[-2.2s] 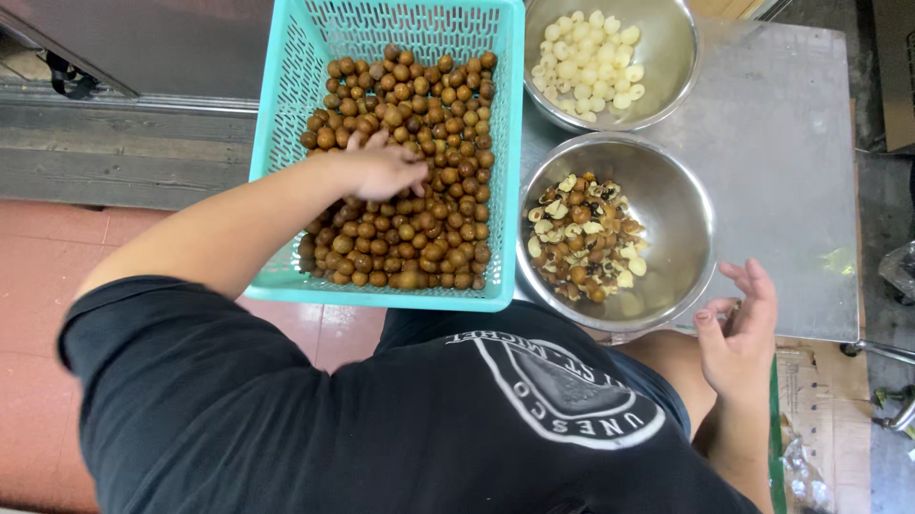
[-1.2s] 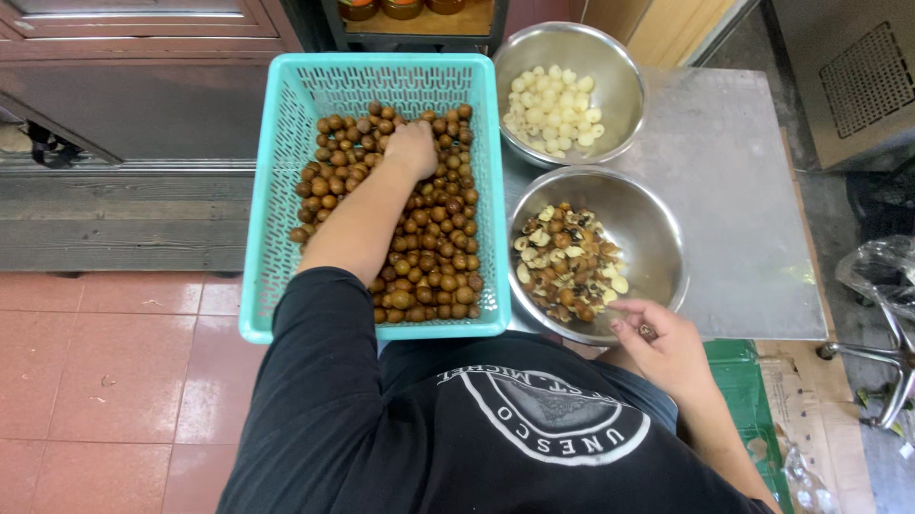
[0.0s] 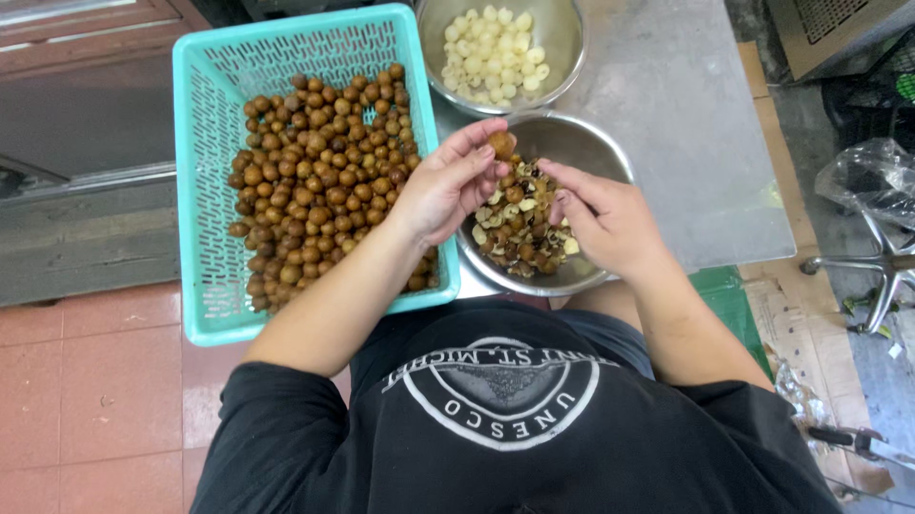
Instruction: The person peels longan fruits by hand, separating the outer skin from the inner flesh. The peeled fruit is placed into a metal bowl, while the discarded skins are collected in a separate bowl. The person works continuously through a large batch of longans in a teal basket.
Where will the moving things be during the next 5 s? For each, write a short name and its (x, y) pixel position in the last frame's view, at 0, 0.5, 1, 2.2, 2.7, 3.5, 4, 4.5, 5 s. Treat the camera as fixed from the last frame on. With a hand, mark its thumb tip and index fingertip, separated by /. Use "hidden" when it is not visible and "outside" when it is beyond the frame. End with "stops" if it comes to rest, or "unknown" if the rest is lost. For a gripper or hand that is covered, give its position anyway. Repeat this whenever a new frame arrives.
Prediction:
longan fruit: (502, 144) (512, 166) (518, 171) (515, 162) (510, 165) (513, 183) (507, 195) (513, 199) (505, 197)
thin wooden-handled pitting tool: hidden (558, 187) (609, 199) (546, 179) (540, 187) (598, 206) (598, 205) (532, 198) (523, 200)
left hand: (490, 152)/(504, 122) (500, 168)/(518, 143) (513, 176)/(529, 157) (506, 175)/(517, 146) (508, 181)/(512, 145) (507, 167)/(506, 179) (502, 169)/(515, 202) (508, 176)/(509, 213) (499, 168)/(501, 216)
right hand: (563, 198)/(543, 168) (554, 204)/(543, 154) (551, 197)/(527, 155) (547, 192)/(548, 173) (538, 184)/(530, 176) (536, 195)/(542, 191) (533, 198)/(536, 189) (533, 199)/(526, 214) (527, 201)/(522, 219)

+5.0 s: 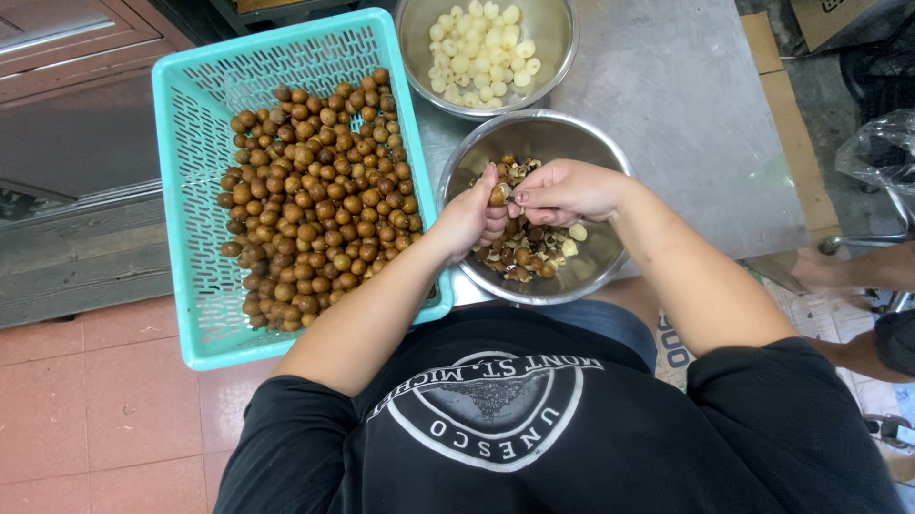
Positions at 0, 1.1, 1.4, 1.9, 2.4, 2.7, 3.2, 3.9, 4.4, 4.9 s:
longan fruit: (499, 194) (506, 160) (496, 148) (501, 144) (483, 140) (498, 153) (514, 163) hidden hidden hidden
thin wooden-handled pitting tool: (518, 197) (542, 143) (550, 139) (554, 174) (557, 157) (553, 139) (545, 110) (535, 70) (516, 162) (511, 175)
left hand: (491, 165)/(496, 214) (496, 167)/(507, 144) (484, 157)/(494, 135) (491, 163)/(492, 134) (468, 145)/(480, 122) (492, 166)/(493, 138) (508, 170)/(508, 154) (385, 158)/(391, 151) (325, 172)/(315, 141) (364, 159)/(358, 148)
right hand: (522, 198)/(517, 217) (518, 148)/(520, 151) (529, 148)/(528, 159) (537, 184)/(544, 140) (536, 175)/(529, 164) (534, 182)/(517, 151) (521, 179)/(505, 139) (536, 80)/(529, 24) (510, 181)/(505, 143) (521, 190)/(508, 174)

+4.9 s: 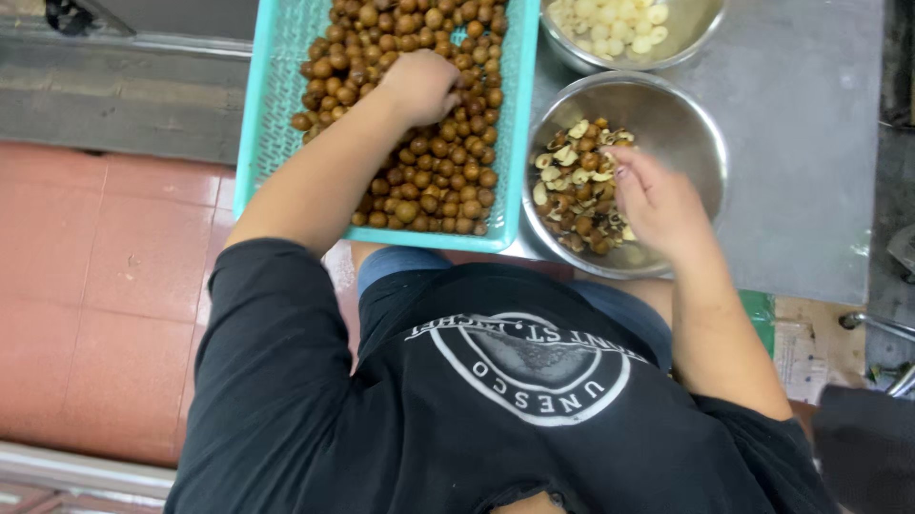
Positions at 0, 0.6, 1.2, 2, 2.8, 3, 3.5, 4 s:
longan fruit: hidden (593, 124) (593, 149) (600, 145) (602, 156) (592, 168) (591, 168) (583, 183)
thin wooden-handled pitting tool: (615, 161) (694, 186) (681, 197) (632, 174) (628, 176) (674, 221) (681, 212) (691, 209)
left hand: (458, 99)/(455, 86) (582, 120)/(597, 106) (587, 149)/(599, 135) (589, 154)/(609, 124) (595, 168)/(611, 142) (592, 166)/(604, 161) (593, 164)/(590, 158) (588, 151)/(563, 191)
right hand: (620, 179)/(611, 159) (632, 170)/(629, 117) (621, 171)/(614, 133) (628, 189)/(628, 163) (631, 185)/(641, 178) (618, 190)/(630, 185) (618, 187)/(634, 182) (611, 196)/(620, 184)

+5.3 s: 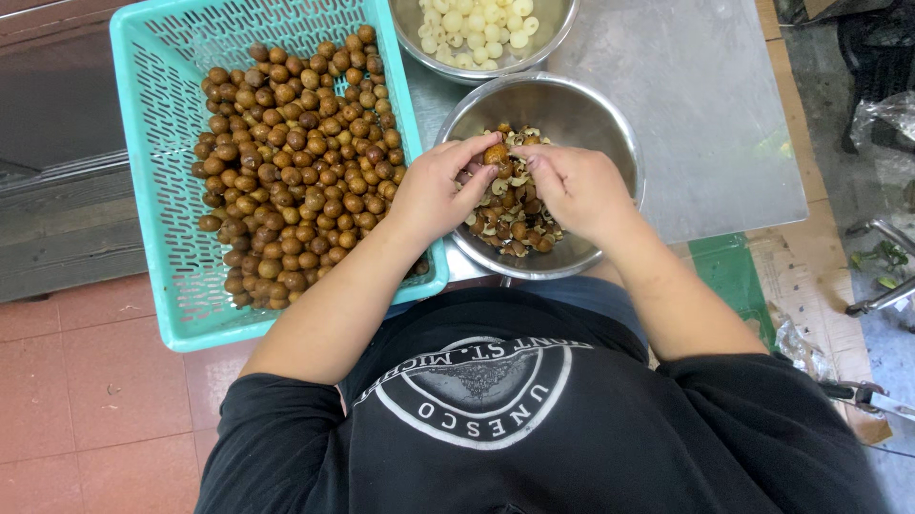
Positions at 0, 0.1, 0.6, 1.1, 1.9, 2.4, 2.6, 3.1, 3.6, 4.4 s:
thin wooden-handled pitting tool: hidden hidden hidden hidden hidden (531, 155) (530, 147) (532, 150) (555, 148) (569, 198)
left hand: (491, 172)/(498, 137) (490, 170)/(497, 136) (491, 168)/(492, 138) (477, 155)/(479, 130) (464, 140)/(467, 135) (483, 149)/(491, 135) (482, 151)/(489, 141) (468, 135)/(487, 134) (481, 162)/(486, 137) (471, 106)/(455, 64)
right hand: (530, 165)/(517, 152) (524, 175)/(511, 149) (516, 175)/(503, 140) (508, 154)/(501, 128) (520, 154)/(508, 140) (511, 160)/(506, 151) (506, 159)/(501, 151) (507, 156)/(503, 160) (538, 143)/(542, 138) (553, 185)/(538, 140)

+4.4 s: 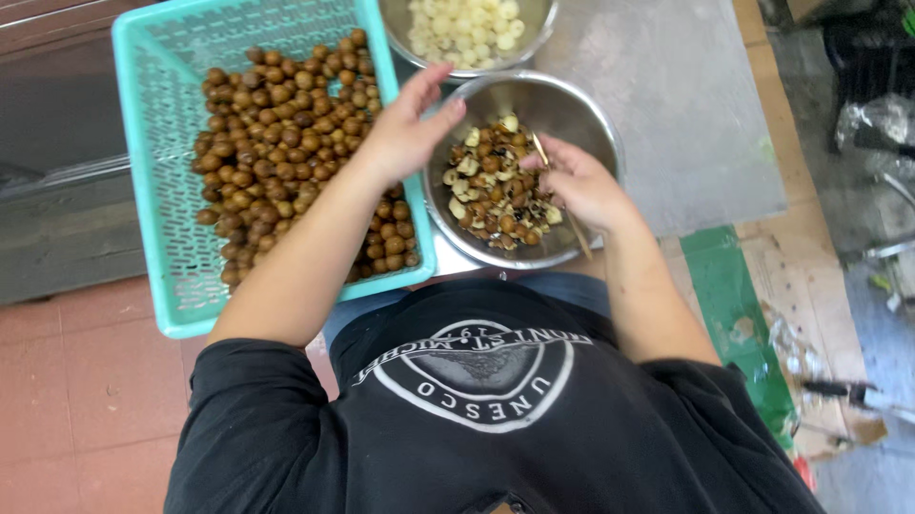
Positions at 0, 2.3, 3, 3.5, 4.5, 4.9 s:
purple cloth: hidden hidden (154, 152) (350, 195) (503, 206) (490, 200)
right hand: (545, 181)/(530, 137) outside (150, 184)/(42, 79) (524, 340)/(429, 291) (528, 375)/(494, 255) (511, 331)/(504, 258)

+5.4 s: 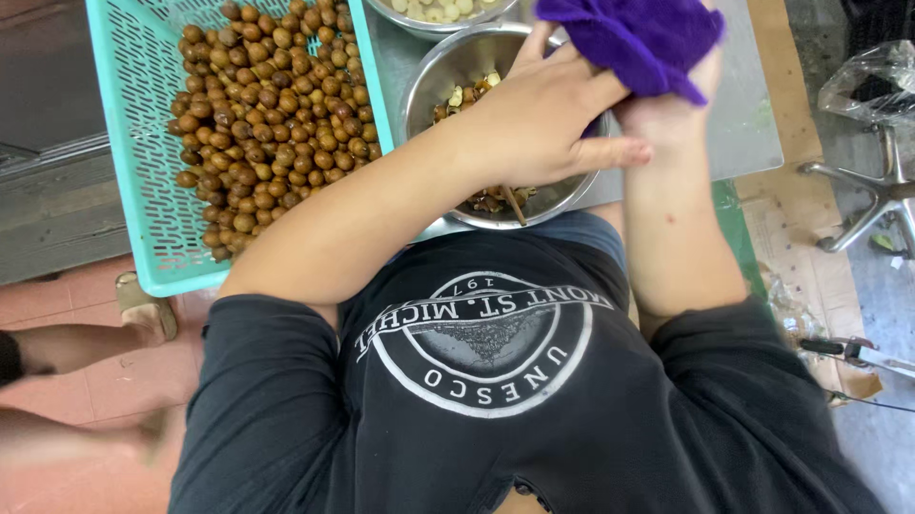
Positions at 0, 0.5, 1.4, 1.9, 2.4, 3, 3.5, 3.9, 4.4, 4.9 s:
longan fruit: hidden hidden hidden hidden (309, 141) (479, 111) (482, 125) (485, 117) (497, 125) (489, 103)
thin wooden-handled pitting tool: (512, 201) (512, 201) (535, 152) (509, 153) hidden hidden (579, 152) (564, 155) (533, 114) (512, 122)
purple cloth: (636, 36) (683, 124) stops
left hand: (637, 151)/(647, 62) (254, 86)/(242, 62) unknown
right hand: (720, 0)/outside (708, 68)/(718, 47) (540, 171)/(535, 145) (510, 169)/(494, 144) (511, 182)/(490, 157) (520, 148)/(506, 103) (514, 144)/(493, 107) (504, 132)/(490, 100) (536, 122)/(532, 91) (520, 131)/(513, 118)

